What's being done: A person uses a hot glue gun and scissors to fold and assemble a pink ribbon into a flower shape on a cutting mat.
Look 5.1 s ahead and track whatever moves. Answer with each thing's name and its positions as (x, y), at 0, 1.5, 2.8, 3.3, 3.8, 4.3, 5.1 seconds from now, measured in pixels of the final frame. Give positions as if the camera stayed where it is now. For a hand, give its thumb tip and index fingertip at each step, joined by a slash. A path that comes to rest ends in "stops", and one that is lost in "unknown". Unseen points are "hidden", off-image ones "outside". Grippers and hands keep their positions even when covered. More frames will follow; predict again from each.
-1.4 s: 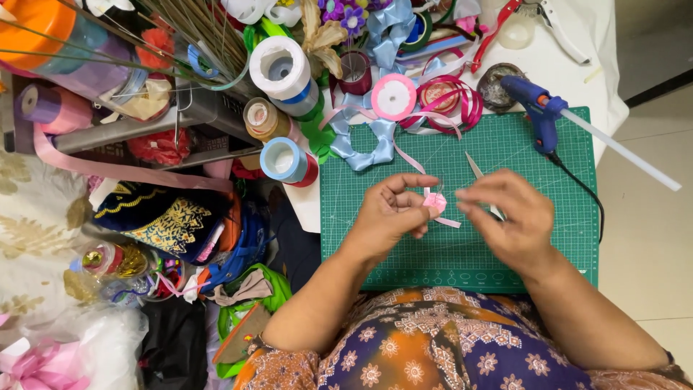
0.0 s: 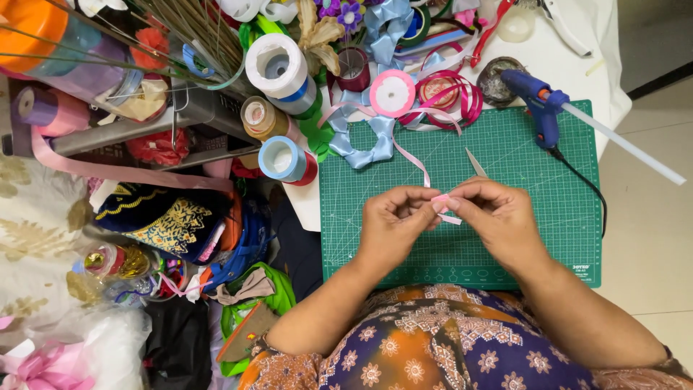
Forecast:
small pink ribbon rose: (441, 204) (440, 199) (424, 196) (427, 192) (429, 196) (435, 202) (434, 204)
black-handled scissors: (481, 172) (481, 172) (481, 172) (515, 200) (473, 220) (465, 231) (465, 228)
left hand: (442, 204)/(438, 192) (442, 201)/(440, 183) (420, 189)/(424, 191) (425, 192)/(431, 181) (427, 196)/(431, 190) (437, 198)/(437, 196) (434, 198)/(434, 197)
right hand: (446, 201)/(445, 198) (445, 200)/(443, 197) (501, 207)/(501, 201) (528, 228)/(523, 220) (483, 273)/(471, 254) (468, 274)/(468, 254) (468, 267)/(472, 258)

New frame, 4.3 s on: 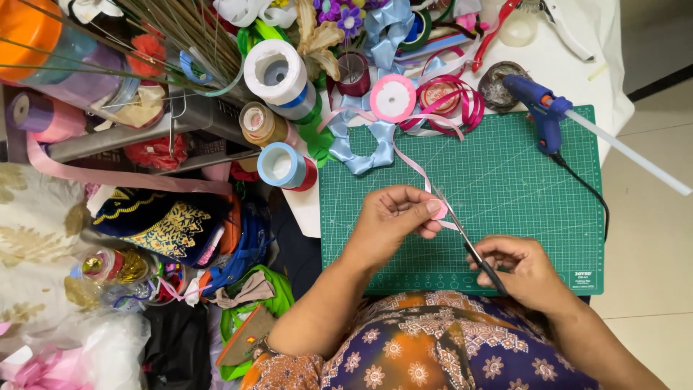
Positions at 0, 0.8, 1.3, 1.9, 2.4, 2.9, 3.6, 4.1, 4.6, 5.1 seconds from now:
small pink ribbon rose: (436, 209) (435, 210) (402, 193) (413, 211) (427, 219) (346, 193) (432, 225) (431, 218) (414, 207) (404, 205)
black-handled scissors: (468, 243) (467, 237) (515, 202) (519, 208) stops
left hand: (439, 205)/(438, 203) (436, 205)/(436, 204) (399, 189)/(402, 192) (409, 206)/(415, 204) (439, 229)/(430, 210) (361, 196)/(359, 195) (428, 223)/(434, 224) (421, 216)/(428, 223) (418, 210)/(415, 210) (409, 210)/(409, 212)
right hand: (470, 281)/(469, 261) (469, 274)/(474, 264) (524, 226)/(539, 213) (431, 222)/(428, 203) (433, 224)/(430, 224) (459, 231)/(454, 236) (443, 227)/(434, 209) (433, 217)/(432, 207) (417, 216)/(416, 207) (413, 214)/(406, 205)

